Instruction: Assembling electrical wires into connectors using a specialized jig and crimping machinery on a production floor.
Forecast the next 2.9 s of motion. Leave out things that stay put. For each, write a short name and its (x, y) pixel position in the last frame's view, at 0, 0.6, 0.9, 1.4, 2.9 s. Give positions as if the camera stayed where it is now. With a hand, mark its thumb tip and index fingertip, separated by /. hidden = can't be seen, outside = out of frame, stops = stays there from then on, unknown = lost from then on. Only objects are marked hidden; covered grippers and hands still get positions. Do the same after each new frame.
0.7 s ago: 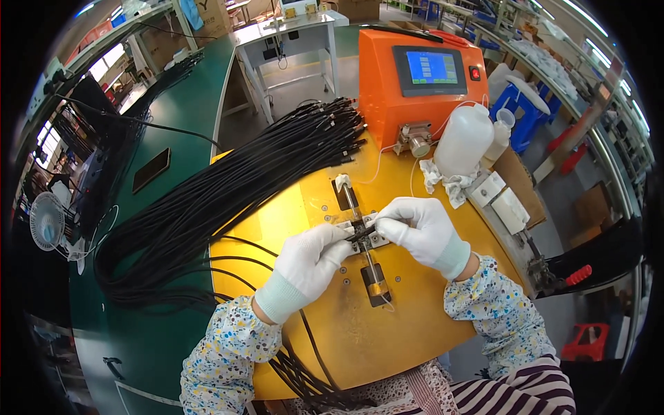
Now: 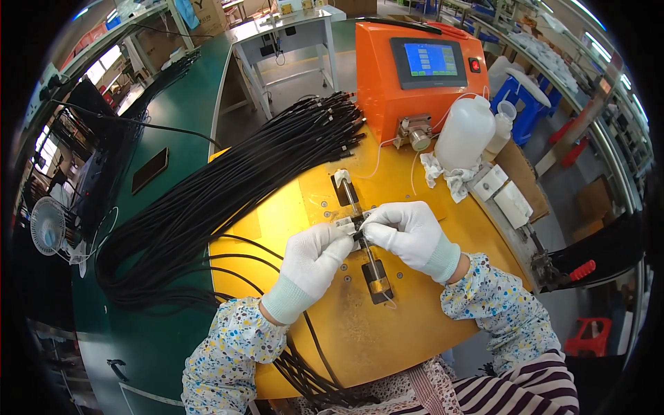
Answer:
black cable with connector end: (243, 240) (248, 217) (248, 217) (226, 208) (238, 256)
black cable with connector end: hidden hidden hidden (271, 121) (269, 203)
left hand: (346, 241)/(349, 248) (332, 244)/(344, 223) (331, 244)/(346, 221) (324, 243)/(339, 220) (354, 246)/(356, 244)
right hand: (369, 231)/(364, 236) (369, 201)/(369, 199) (325, 147)/(325, 144) (321, 108)/(318, 104) (380, 238)/(369, 234)

